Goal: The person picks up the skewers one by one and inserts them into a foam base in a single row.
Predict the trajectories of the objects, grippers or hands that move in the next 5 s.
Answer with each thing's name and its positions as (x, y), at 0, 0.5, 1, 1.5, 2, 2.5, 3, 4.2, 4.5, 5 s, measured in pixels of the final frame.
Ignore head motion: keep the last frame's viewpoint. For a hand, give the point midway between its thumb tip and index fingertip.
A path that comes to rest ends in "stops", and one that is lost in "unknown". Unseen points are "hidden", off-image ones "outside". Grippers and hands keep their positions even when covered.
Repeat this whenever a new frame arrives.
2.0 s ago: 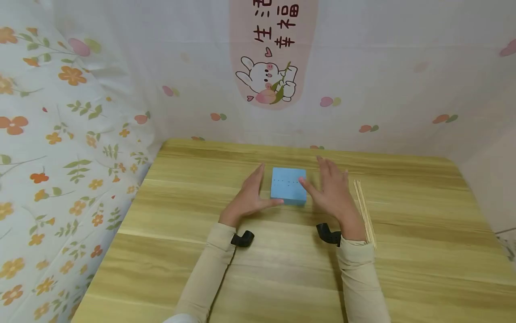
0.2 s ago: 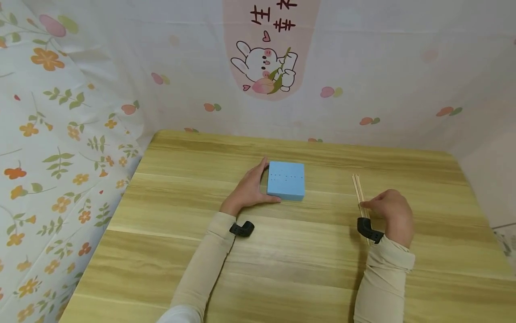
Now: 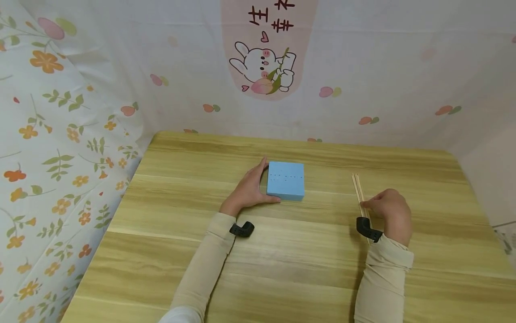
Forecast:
thin bamboo skewer: hidden hidden hidden (369, 195) (346, 182) (286, 151) (282, 154) (274, 153) stops
right hand: (371, 208) (369, 207) (371, 206) (375, 198) (341, 169) (285, 153) (280, 155) (273, 160) (273, 160) (289, 160)

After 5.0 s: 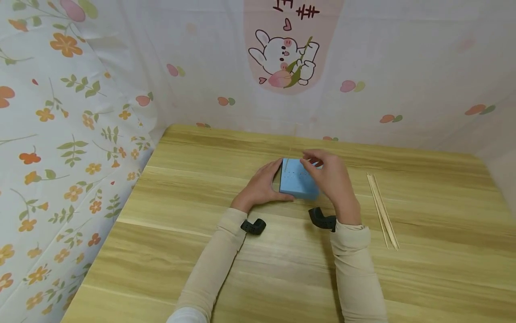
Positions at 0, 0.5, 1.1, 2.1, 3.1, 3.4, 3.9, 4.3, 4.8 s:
thin bamboo skewer: hidden hidden hidden (385, 204) (407, 191) (412, 177) (360, 152) (306, 146) (300, 146)
right hand: (305, 157) (379, 189) (393, 207) (395, 208) (413, 195) (418, 175) (365, 148) (310, 146) (302, 149)

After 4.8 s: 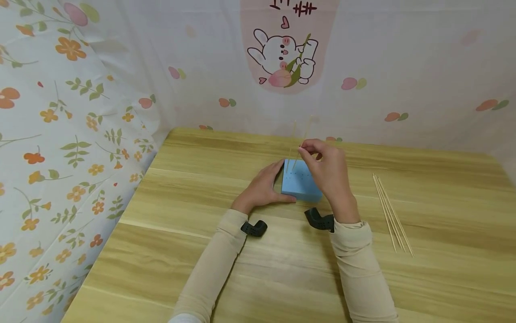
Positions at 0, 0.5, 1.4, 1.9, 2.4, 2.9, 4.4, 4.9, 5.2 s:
thin bamboo skewer: hidden hidden hidden hidden hidden hidden (397, 204) (408, 187) (403, 172)
right hand: (302, 148) (300, 151) (297, 154) (303, 155) (380, 186) (399, 215) (404, 211) (412, 188) (405, 171)

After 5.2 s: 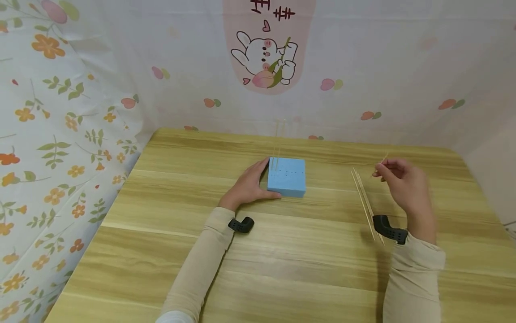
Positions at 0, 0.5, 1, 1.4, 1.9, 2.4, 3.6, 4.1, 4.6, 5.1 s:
thin bamboo skewer: (379, 167) (309, 140) (292, 142) (289, 143) stops
right hand: (380, 166) (310, 140) (291, 143) (286, 146) (284, 150) (285, 150) (329, 167) (376, 200) (372, 203) (373, 203)

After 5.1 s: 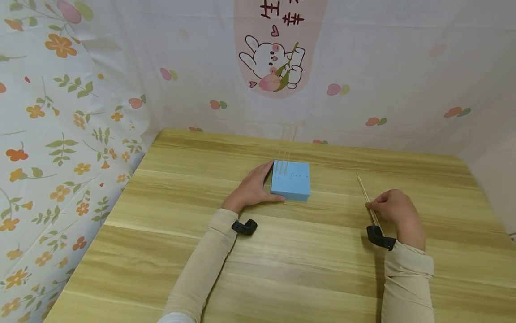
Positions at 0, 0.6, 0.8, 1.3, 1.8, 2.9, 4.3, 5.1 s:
thin bamboo skewer: (372, 207) (381, 189) (369, 169) (316, 144) (305, 147) (301, 150) stops
right hand: (376, 209) (381, 189) (371, 172) (319, 146) (305, 151) (301, 153) stops

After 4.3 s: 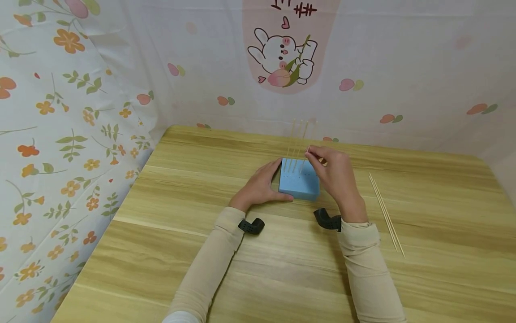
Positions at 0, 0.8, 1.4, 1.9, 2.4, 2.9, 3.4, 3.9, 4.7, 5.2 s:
thin bamboo skewer: hidden hidden hidden hidden (389, 211) (390, 211) (391, 211) (406, 205) (357, 143) (322, 144)
right hand: (309, 152) (309, 153) (336, 164) (395, 205) (395, 212) (396, 212) (395, 215) (408, 202) (354, 149) (323, 146)

